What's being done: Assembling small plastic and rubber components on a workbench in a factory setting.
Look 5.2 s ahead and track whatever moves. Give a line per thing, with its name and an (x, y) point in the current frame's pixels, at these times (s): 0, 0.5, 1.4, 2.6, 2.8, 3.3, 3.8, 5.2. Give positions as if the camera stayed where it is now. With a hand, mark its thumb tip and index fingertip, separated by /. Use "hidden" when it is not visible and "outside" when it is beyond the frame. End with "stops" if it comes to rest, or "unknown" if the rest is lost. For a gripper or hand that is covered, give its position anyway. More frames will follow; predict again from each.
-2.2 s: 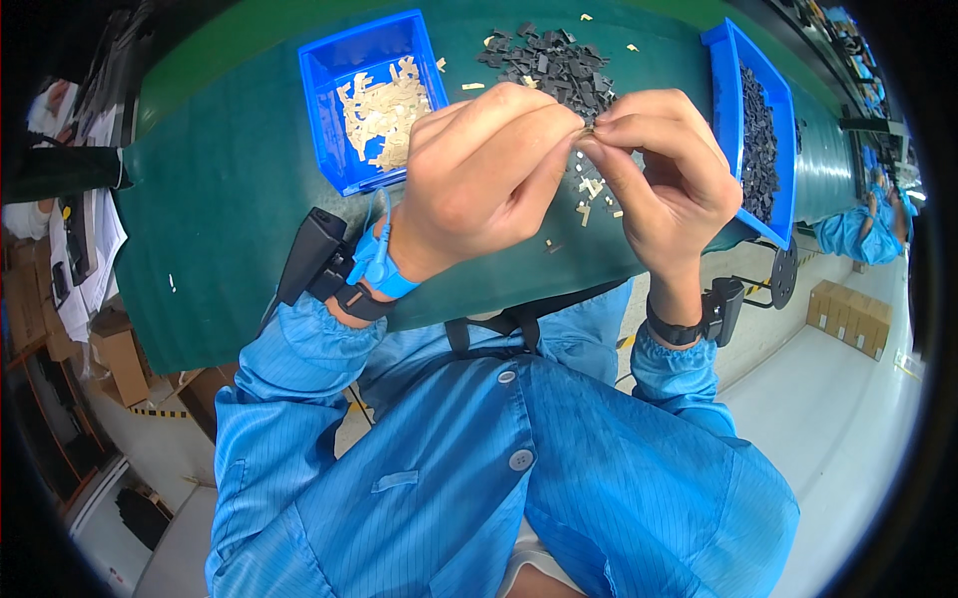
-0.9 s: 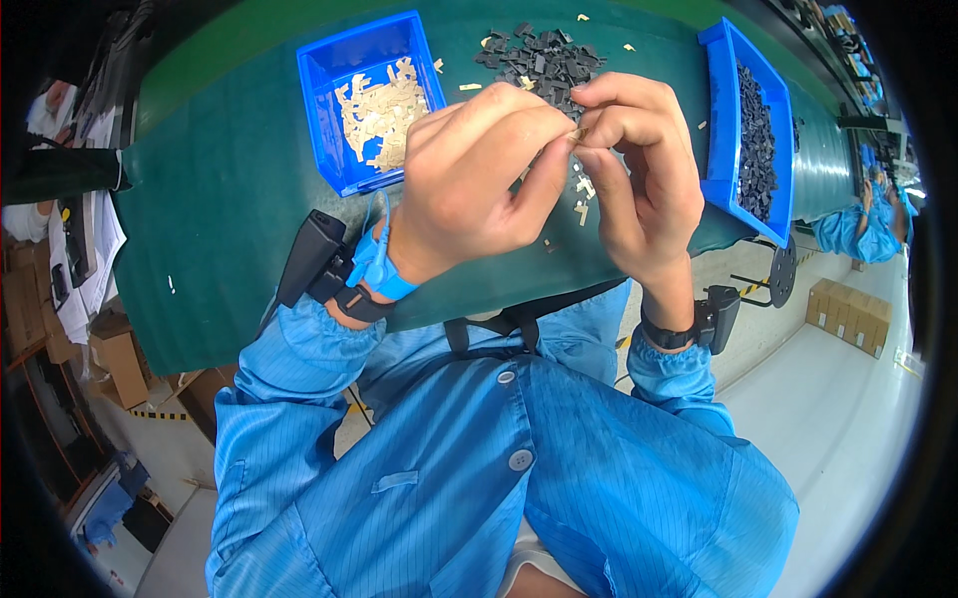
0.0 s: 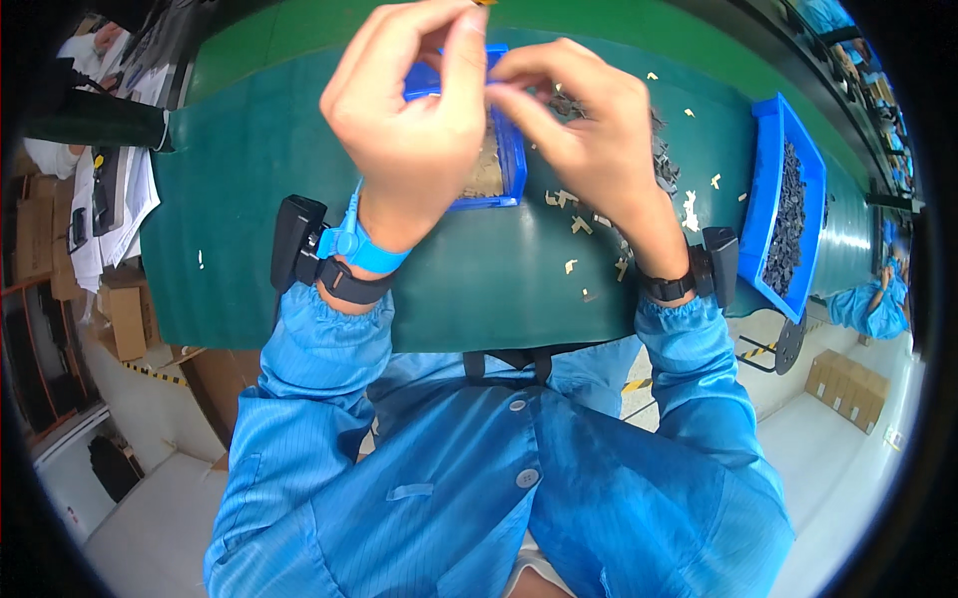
black and amber flexible adhesive strip: (484, 3) (566, 73) (593, 93) (587, 103) stops
left hand: (476, 23)/(466, 7) (535, 73)/(546, 59) (555, 103)/(560, 72) (561, 111)/(563, 90) (560, 109)/(563, 90) (563, 114)/(564, 94) (563, 113)/(566, 92) (570, 123)/(567, 93)
right hand: (501, 102)/(505, 79) (566, 80)/(584, 50) (572, 90)/(593, 74) unknown

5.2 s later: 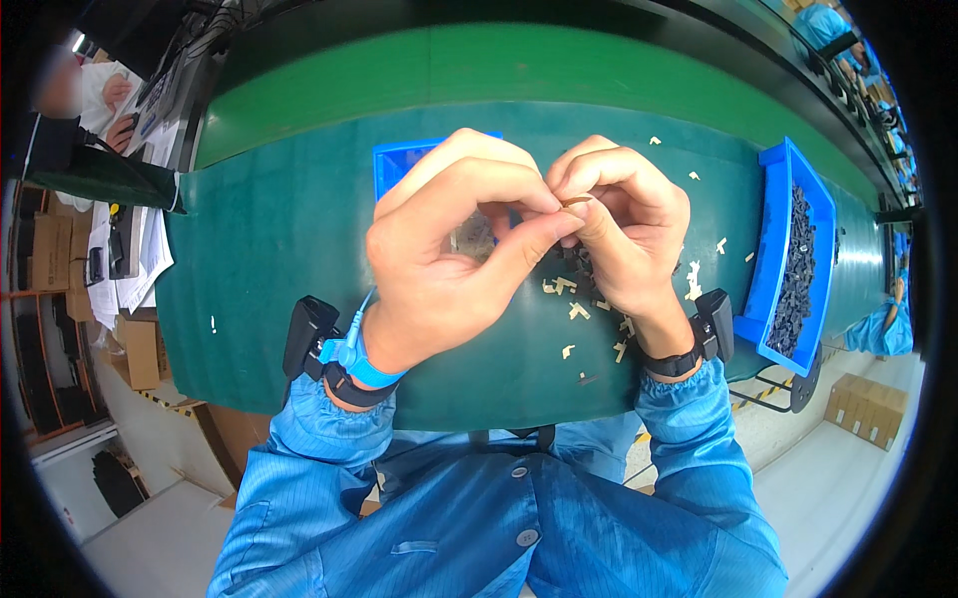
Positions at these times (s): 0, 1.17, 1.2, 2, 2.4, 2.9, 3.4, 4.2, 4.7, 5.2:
black and amber flexible adhesive strip: (576, 199) (612, 103) (606, 103) (568, 151) (554, 147) (597, 99) (593, 108) (596, 115) (597, 149) (578, 168)
small black plastic housing: hidden hidden hidden hidden hidden (567, 163) (563, 195) (545, 186) (535, 164) (550, 175)
left hand: (554, 223)/(546, 199) (451, 167)/(458, 152) (448, 169)/(455, 153) (453, 166)/(458, 159) (522, 197)/(528, 190) (521, 189)/(531, 173) (556, 212)/(564, 170) (542, 204)/(551, 149) (521, 179)/(520, 145) (526, 190)/(526, 152)
right hand: (563, 203)/(556, 185) (603, 128)/(607, 113) (601, 128)/(605, 112) (594, 189)/(582, 150) (576, 183)/(571, 145) (579, 163)/(588, 114) (578, 192)/(579, 115) (576, 188)/(589, 115) (588, 174)/(588, 151) (570, 192)/(579, 186)

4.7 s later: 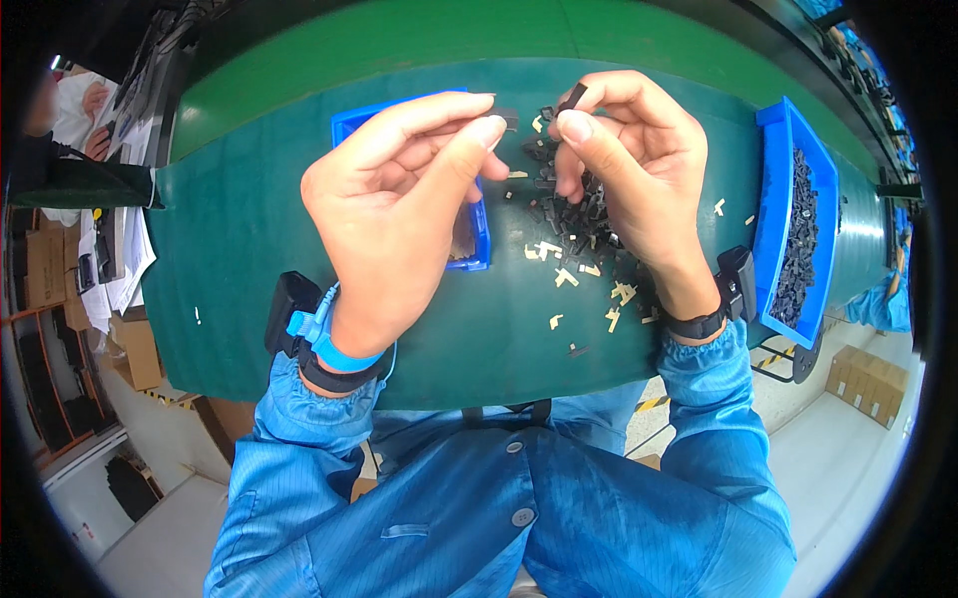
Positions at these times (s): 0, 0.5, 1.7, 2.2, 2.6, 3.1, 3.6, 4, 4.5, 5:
black and amber flexible adhesive strip: (572, 99) (551, 120) (545, 138) (546, 154) (547, 167) (541, 168) (556, 164) (550, 187) (566, 116) hidden
small black plastic housing: (501, 118) (518, 128) (520, 156) (506, 154) (530, 186) (534, 169) (552, 169) (549, 193) (565, 119) (775, 210)
left hand: (486, 134)/(484, 99) (492, 146)/(490, 106) (492, 151)/(494, 121) (477, 150)/(480, 118) (497, 162)/(517, 138) (488, 152)/(500, 132) (527, 174)/(500, 135) (551, 228)/(564, 139) (527, 176)/(527, 94) (486, 129)/(492, 111)
right hand: (563, 126)/(562, 102) (543, 146)/(554, 140) (543, 170)/(540, 160) (550, 148)/(548, 142) (547, 183)/(554, 175) (533, 190)/(537, 141) (557, 178)/(536, 159) (561, 198)/(539, 205) (575, 125)/(547, 126) (780, 223)/(778, 212)

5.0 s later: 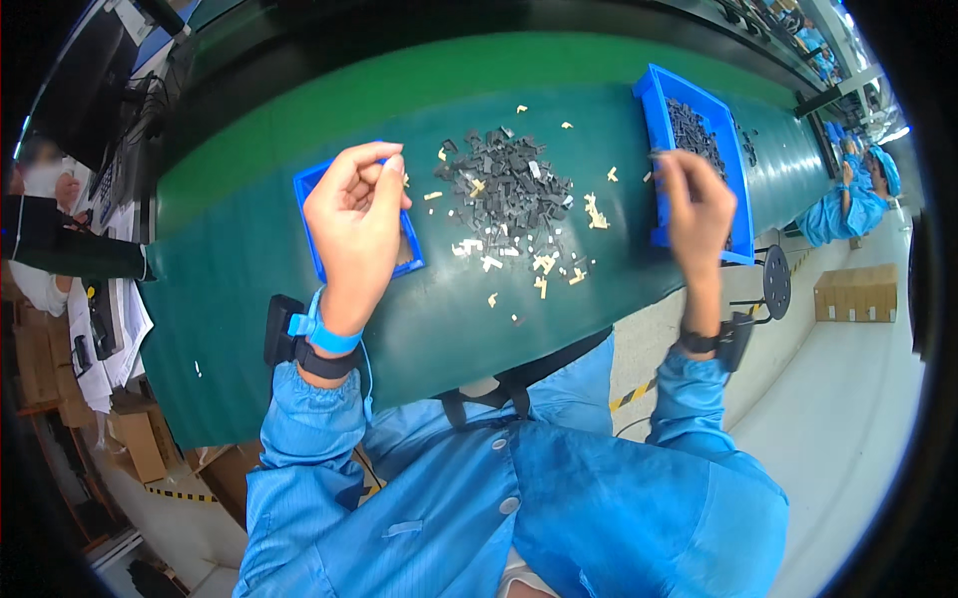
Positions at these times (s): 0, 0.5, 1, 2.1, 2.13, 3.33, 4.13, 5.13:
black flexible adhesive strip: hidden hidden hidden (528, 205) (534, 204) (492, 206) (485, 206) (457, 182)
left hand: (399, 163)/(402, 151) (466, 208)/(471, 201) (475, 220)/(471, 218) (478, 217)/(485, 205) (478, 217)/(484, 206) (478, 216)/(484, 198) (470, 212)/(479, 195) (444, 193)/(458, 172)
right hand: (663, 163)/(660, 156) (555, 218)/(555, 206) (561, 252)/(563, 235) (537, 207)/(542, 205) (537, 204)/(542, 203) (511, 210)/(511, 198) (537, 212)/(528, 197) (465, 186)/(452, 179)

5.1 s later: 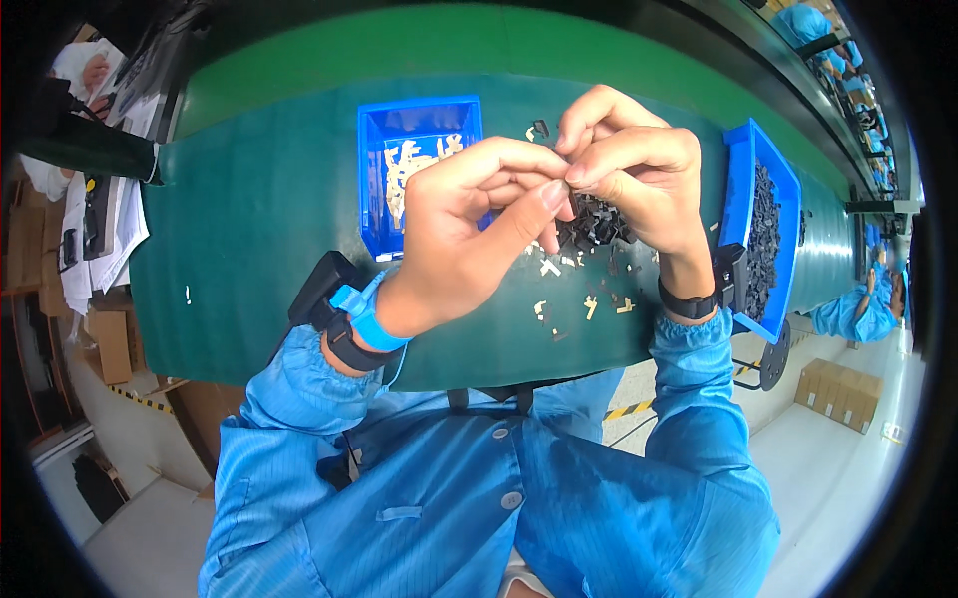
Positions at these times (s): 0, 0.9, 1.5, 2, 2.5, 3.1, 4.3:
black flexible adhesive strip: (567, 181) (548, 151) (545, 159) (534, 149) (546, 163) (552, 174) (552, 185)
left hand: (552, 191)/(570, 169) (536, 170)/(536, 134) (538, 172)/(547, 152) (518, 160)/(526, 143) (527, 165)/(531, 149) (528, 174)/(533, 159) (520, 184)/(537, 165)
right hand: (570, 186)/(564, 176) (571, 149)/(548, 139) (559, 159)/(552, 147) (544, 167)/(534, 151) (550, 170)/(545, 154) (539, 188)/(546, 160) (545, 199)/(551, 177)

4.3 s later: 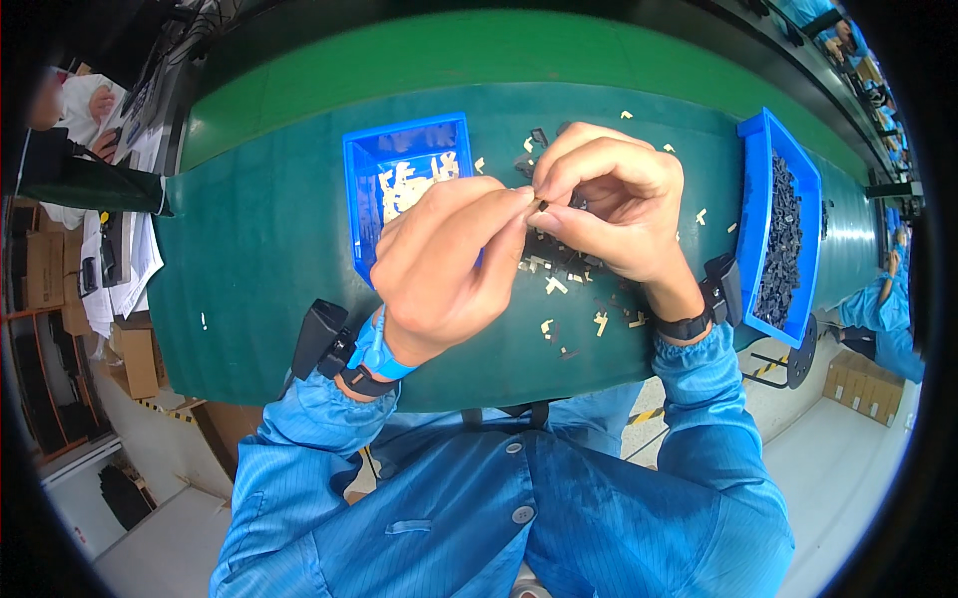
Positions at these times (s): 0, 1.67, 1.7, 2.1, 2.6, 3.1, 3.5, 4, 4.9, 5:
black flexible adhesive strip: (542, 205) (528, 199) (528, 199) (529, 199) (525, 200) (497, 153) (398, 111) (497, 146) (522, 151) (521, 152)
left hand: (510, 205)/(521, 187) (505, 196)/(510, 180) (506, 196)/(510, 179) (507, 195)/(513, 182) (506, 197)/(511, 180) (474, 169)/(474, 152) (396, 125)/(390, 115) (483, 163)/(482, 145) (494, 180)/(493, 157) (492, 179)/(491, 157)
right hand: (536, 220)/(539, 196) (531, 211)/(536, 192) (532, 211)/(537, 192) (532, 213)/(537, 194) (527, 217)/(538, 196) (561, 187)/(576, 176) (453, 217)/(455, 198) (501, 159)/(506, 129) (516, 166)/(517, 146) (516, 169)/(517, 144)

